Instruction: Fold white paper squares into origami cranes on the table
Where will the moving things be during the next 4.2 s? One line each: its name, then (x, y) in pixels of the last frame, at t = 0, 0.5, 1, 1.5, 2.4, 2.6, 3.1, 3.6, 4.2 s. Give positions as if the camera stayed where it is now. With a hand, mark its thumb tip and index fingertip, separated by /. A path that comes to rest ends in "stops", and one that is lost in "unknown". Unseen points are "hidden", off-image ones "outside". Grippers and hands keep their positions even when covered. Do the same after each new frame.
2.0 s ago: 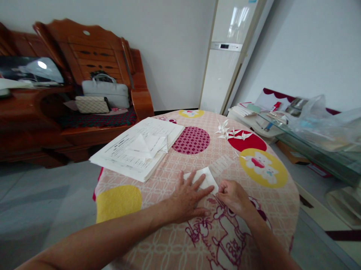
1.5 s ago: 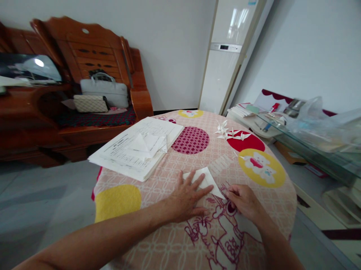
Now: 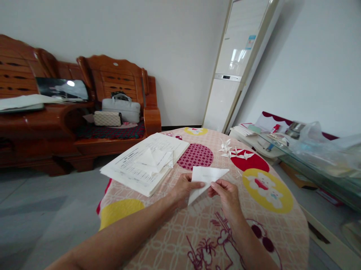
folded white paper square: (204, 181) (207, 181) (206, 193) (198, 211) (189, 189) (189, 190) (189, 194) (189, 191) (189, 191)
left hand: (206, 185)/(206, 182) (207, 189)/(206, 189) (201, 179)/(202, 186) (208, 195)/(202, 195) (194, 173)/(190, 175) (195, 172)/(190, 176) (188, 177)/(194, 164) (189, 209)/(199, 200) (185, 202)/(195, 200)
right hand: (212, 182)/(212, 189) (216, 181)/(215, 187) (214, 187)/(216, 194) (204, 199)/(208, 204) (202, 199)/(207, 206) (202, 199)/(206, 206) (204, 205)/(203, 205) (208, 215)/(199, 212) (209, 218)/(199, 217)

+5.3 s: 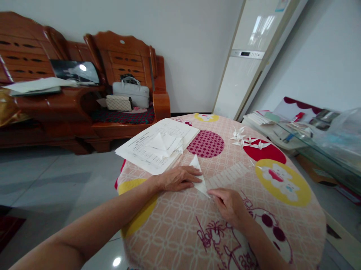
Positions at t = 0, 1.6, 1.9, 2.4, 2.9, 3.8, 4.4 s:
folded white paper square: (199, 176) (198, 177) (213, 190) (218, 202) (215, 203) (213, 204) (211, 203)
left hand: (195, 187)/(205, 183) (202, 164)/(200, 161) (223, 177)/(218, 165) (221, 170)/(217, 174) (220, 174)/(216, 175) stops
right hand: (215, 196)/(206, 194) (216, 190)/(212, 192) (222, 169)/(220, 173) (222, 180)/(226, 186) (220, 181)/(225, 187) stops

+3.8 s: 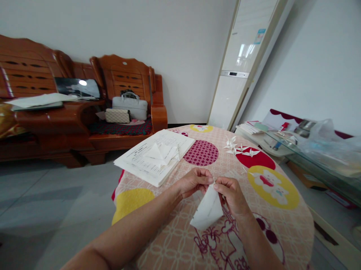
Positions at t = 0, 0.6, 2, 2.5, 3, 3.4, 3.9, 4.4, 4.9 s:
folded white paper square: (208, 208) (207, 208) (209, 205) (213, 207) (210, 208) (215, 209) stops
right hand: (214, 186)/(219, 195) (213, 184)/(219, 193) (214, 180)/(217, 189) (215, 181)/(218, 190) (217, 181)/(216, 184) (218, 180)/(216, 182) (219, 180)/(216, 183) (217, 181)/(214, 183) (217, 180)/(213, 182)

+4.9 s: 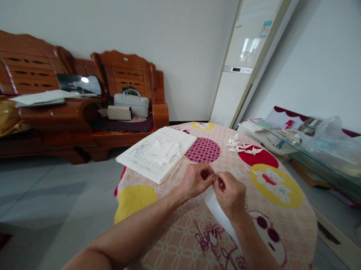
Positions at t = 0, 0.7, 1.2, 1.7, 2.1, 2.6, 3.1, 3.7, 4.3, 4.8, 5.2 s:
folded white paper square: (218, 208) (217, 207) (216, 206) (215, 205) (214, 203) (215, 204) (215, 205) (218, 207) (210, 211) (210, 210) (215, 191)
right hand: (219, 178)/(215, 180) (218, 178)/(213, 180) (217, 178)/(214, 180) (217, 178)/(214, 181) (217, 178)/(213, 181) (217, 178)/(214, 181) (216, 177)/(214, 181) (219, 176)/(218, 173) (216, 175)/(215, 178) (227, 180)/(226, 183) (218, 182)/(220, 187)

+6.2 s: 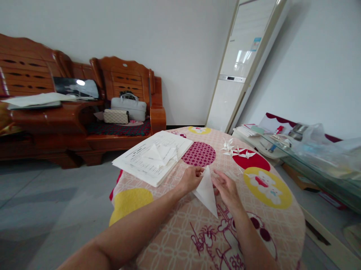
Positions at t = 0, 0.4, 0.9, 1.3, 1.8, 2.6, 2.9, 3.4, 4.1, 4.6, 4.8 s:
folded white paper square: (206, 192) (204, 188) (207, 190) (210, 191) (208, 186) (204, 185) (204, 185) (203, 185) (205, 186) (210, 186) (210, 185)
left hand: (206, 178)/(207, 176) (203, 176)/(206, 165) (197, 180)/(203, 166) (205, 198)/(210, 190) (203, 197)/(206, 199) (195, 184)/(199, 177) (195, 184)/(199, 182) (194, 183)/(199, 179) (198, 184)/(208, 183) (203, 190)/(209, 188) (201, 192)/(212, 189)
right hand: (213, 179)/(212, 172) (208, 185)/(206, 167) (219, 186)/(216, 179) (223, 190)/(215, 180) (220, 199)/(207, 195) (212, 185)/(209, 178) (212, 184)/(208, 181) (211, 183)/(207, 181) (210, 183)/(206, 181) (219, 190)/(215, 181) (223, 191)/(218, 184)

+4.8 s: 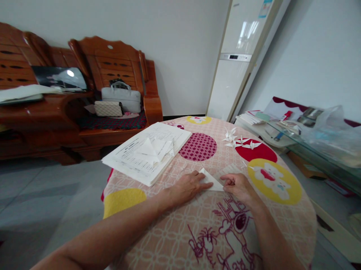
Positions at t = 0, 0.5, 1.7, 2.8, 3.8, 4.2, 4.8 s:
folded white paper square: (210, 181) (211, 180) (206, 177) (201, 182) (206, 185) (206, 170) (208, 178)
left hand: (200, 188)/(213, 185) (201, 190)/(215, 186) (202, 191)/(211, 188) (175, 178)/(183, 178) (201, 188)/(206, 171) (202, 165)/(201, 164) (199, 177)/(205, 164)
right hand: (225, 188)/(219, 179) (233, 180)/(229, 176) (217, 186)/(211, 185) (215, 183)/(212, 175) (214, 188)/(214, 176) (219, 178)/(217, 174) (212, 170)/(212, 167)

